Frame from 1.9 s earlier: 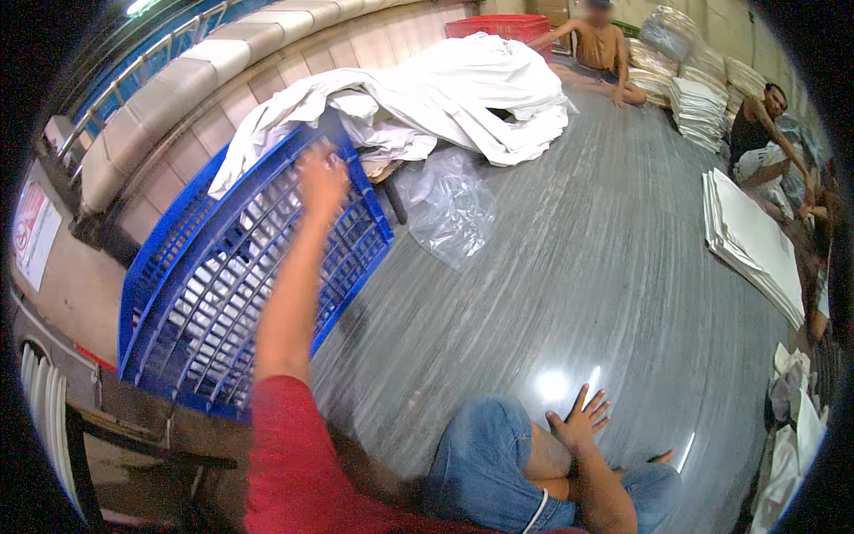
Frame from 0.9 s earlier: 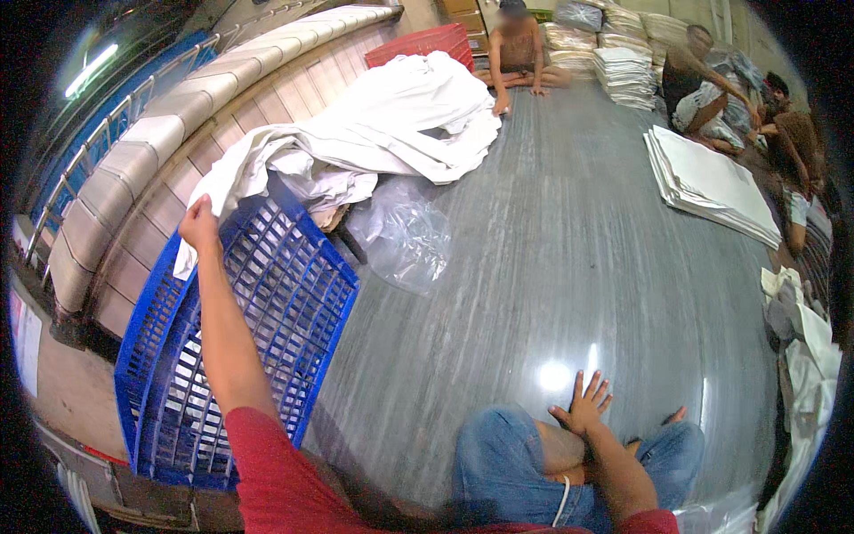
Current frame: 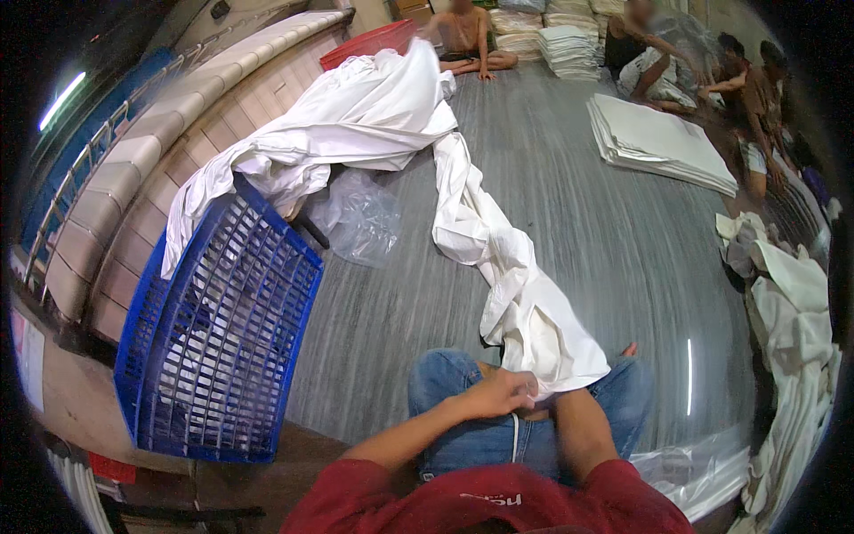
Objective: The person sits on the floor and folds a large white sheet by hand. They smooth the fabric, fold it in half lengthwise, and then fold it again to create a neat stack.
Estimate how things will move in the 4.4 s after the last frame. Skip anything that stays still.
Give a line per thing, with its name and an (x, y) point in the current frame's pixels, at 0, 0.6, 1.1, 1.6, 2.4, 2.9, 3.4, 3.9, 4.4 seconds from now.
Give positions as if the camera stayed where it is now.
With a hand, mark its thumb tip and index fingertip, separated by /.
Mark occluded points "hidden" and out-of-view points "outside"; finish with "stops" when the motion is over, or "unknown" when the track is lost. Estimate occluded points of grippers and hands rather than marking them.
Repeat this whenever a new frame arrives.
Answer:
large white sheet: (500, 254) (491, 241) (494, 253) (500, 250) (499, 254) (493, 247) (523, 205) (511, 202) (503, 222)
left hand: (531, 402)/(531, 391) (488, 323)/(484, 311) (495, 332)/(487, 322) (497, 330)/(493, 332) (503, 330)/(496, 333) (500, 327)/(493, 328) (490, 309)/(484, 304) (497, 309)/(494, 302) (506, 349)/(501, 346)
right hand: (516, 341)/(532, 324) (538, 333)/(533, 301) (545, 342)/(541, 319) (539, 345)/(542, 328) (544, 345)/(551, 330) (545, 343)/(549, 328) (547, 352)/(541, 339) (546, 348)/(545, 336) (550, 349)/(556, 334)

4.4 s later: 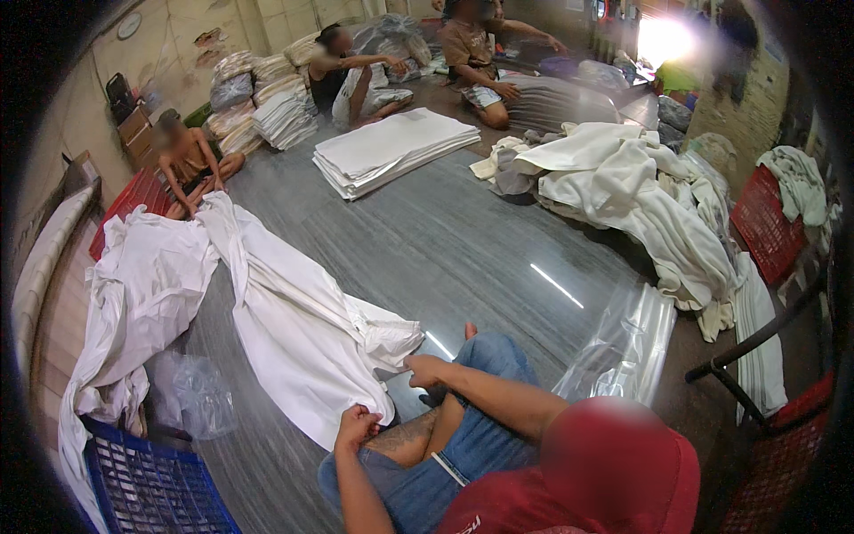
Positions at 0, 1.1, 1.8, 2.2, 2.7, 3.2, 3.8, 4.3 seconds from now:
large white sheet: (294, 320) (287, 327) (289, 302) (300, 299) (264, 324) (274, 335) (229, 295) (300, 261)
left hand: (379, 414)/(373, 415) (321, 408)/(300, 437) (305, 421)/(312, 432) (234, 442)/(241, 449) (177, 442)/(180, 439) (178, 466)/(181, 463) (291, 259)/(288, 251) (351, 342)/(330, 330)
right hand: (413, 384)/(408, 369) (394, 331)/(411, 316) (388, 298)/(384, 298) (464, 234)/(459, 235) (471, 263)/(467, 266) (470, 264)/(468, 266) (349, 342)/(346, 254) (443, 205)/(441, 197)

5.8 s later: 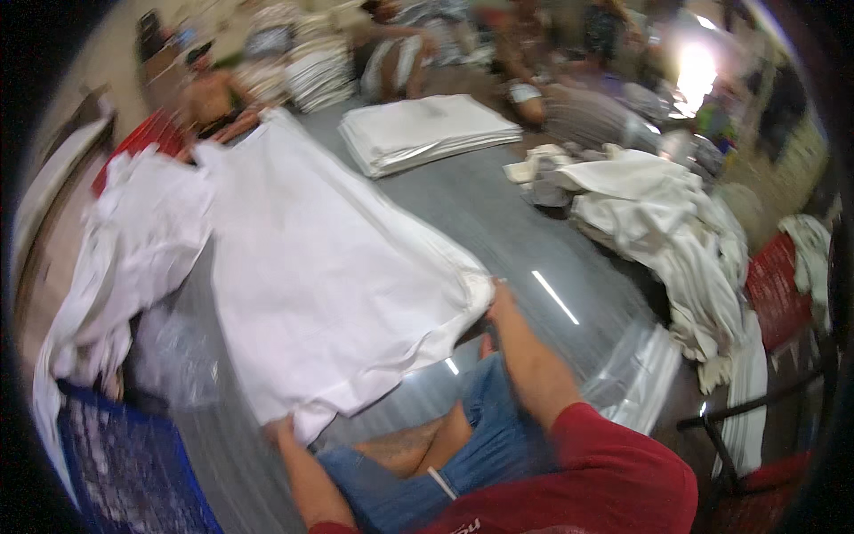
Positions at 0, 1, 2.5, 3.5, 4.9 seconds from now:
large white sheet: (327, 267) (317, 275) (328, 277) (255, 278) (261, 298)
left hand: (286, 411)/(269, 415) (303, 401)/(299, 402) (228, 424)/(229, 434) (370, 389)/(353, 371) (332, 377)/(307, 367)
right hand: (492, 277)/(487, 283) (471, 297)/(470, 303) (483, 280)/(487, 282) (374, 374)/(371, 365) (369, 386)/(367, 386)

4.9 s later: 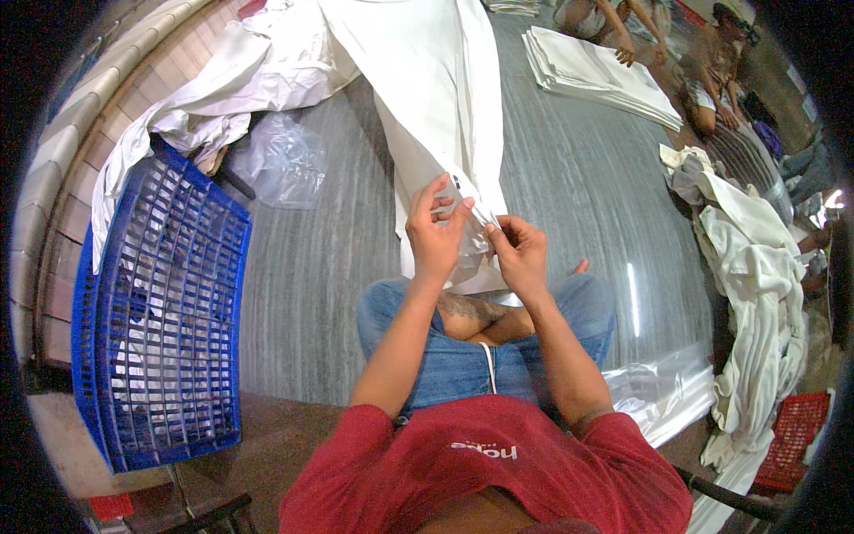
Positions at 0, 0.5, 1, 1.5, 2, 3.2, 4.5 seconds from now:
large white sheet: (440, 107) (432, 115) (426, 135) (428, 139) (476, 128) (483, 127) (475, 132)
left hand: (468, 200)/(449, 181) (455, 189)/(449, 182) (400, 179)/(400, 178) (405, 196)/(402, 190) (402, 206)/(400, 196) (388, 211)/(393, 213) (376, 241)/(368, 237)
right hand: (492, 227)/(489, 228) (489, 230)/(487, 229) (491, 229)/(489, 228) (490, 232)/(489, 230) (491, 255)/(492, 248) (517, 257)/(518, 253) (511, 263)/(511, 259)

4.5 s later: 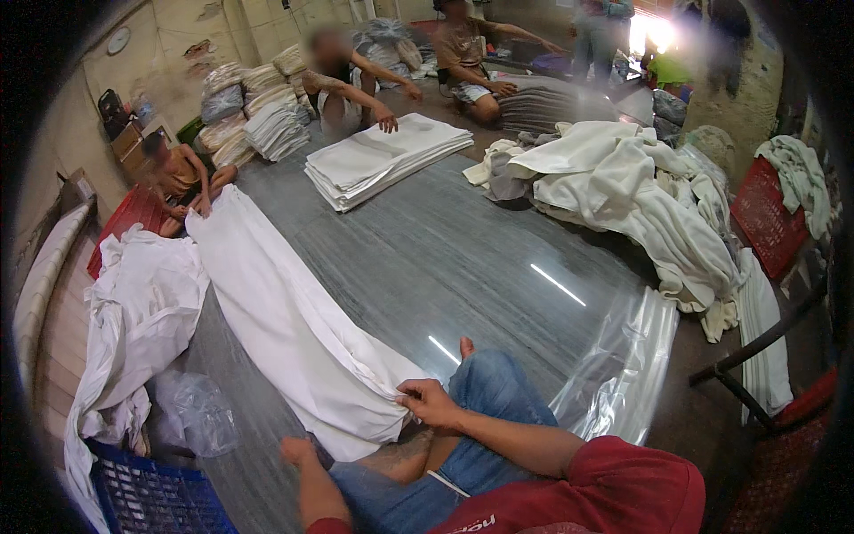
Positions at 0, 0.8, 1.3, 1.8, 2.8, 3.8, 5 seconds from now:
large white sheet: (294, 320) (294, 369) (286, 364) (274, 360) (210, 362) (286, 379) (340, 350)
left hand: (302, 441)/(294, 442) (285, 458)/(281, 456) (359, 397)/(373, 407) (333, 398)/(341, 402) (132, 403)/(145, 373) (452, 418)/(438, 408) (393, 447)/(386, 444)
right hand: (399, 399)/(398, 394) (401, 398)/(401, 396) (394, 402)/(392, 395) (382, 431)/(365, 410) (382, 393)/(380, 391) (421, 405)/(407, 382) (471, 333)/(460, 316)

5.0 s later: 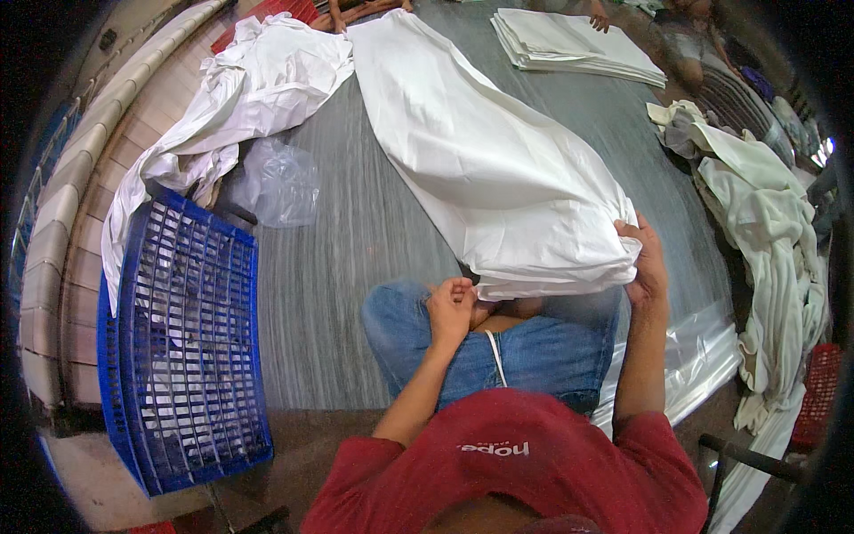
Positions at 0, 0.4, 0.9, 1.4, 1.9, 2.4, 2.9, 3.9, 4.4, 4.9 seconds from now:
large white sheet: (487, 167) (472, 149) (461, 169) (426, 202) (441, 184) (433, 177) (442, 180) (448, 187) (447, 162) (454, 151)
left hand: (472, 288)/(467, 281) (497, 272)/(485, 259) (377, 283)/(366, 266) (335, 350)/(337, 337) (371, 365)/(371, 355) (370, 321)/(362, 317) (371, 326)/(365, 332) (374, 329)/(363, 320) (378, 278)/(369, 271) (404, 271)/(396, 272)
right hand: (619, 224)/(613, 206) (578, 172)/(574, 157) (589, 181)/(584, 166) (608, 256)/(612, 240) (602, 260)/(603, 226) (611, 231)/(610, 196) (617, 244)/(614, 236) (612, 241)/(611, 230) (597, 194)/(598, 193) (589, 231)/(594, 211)

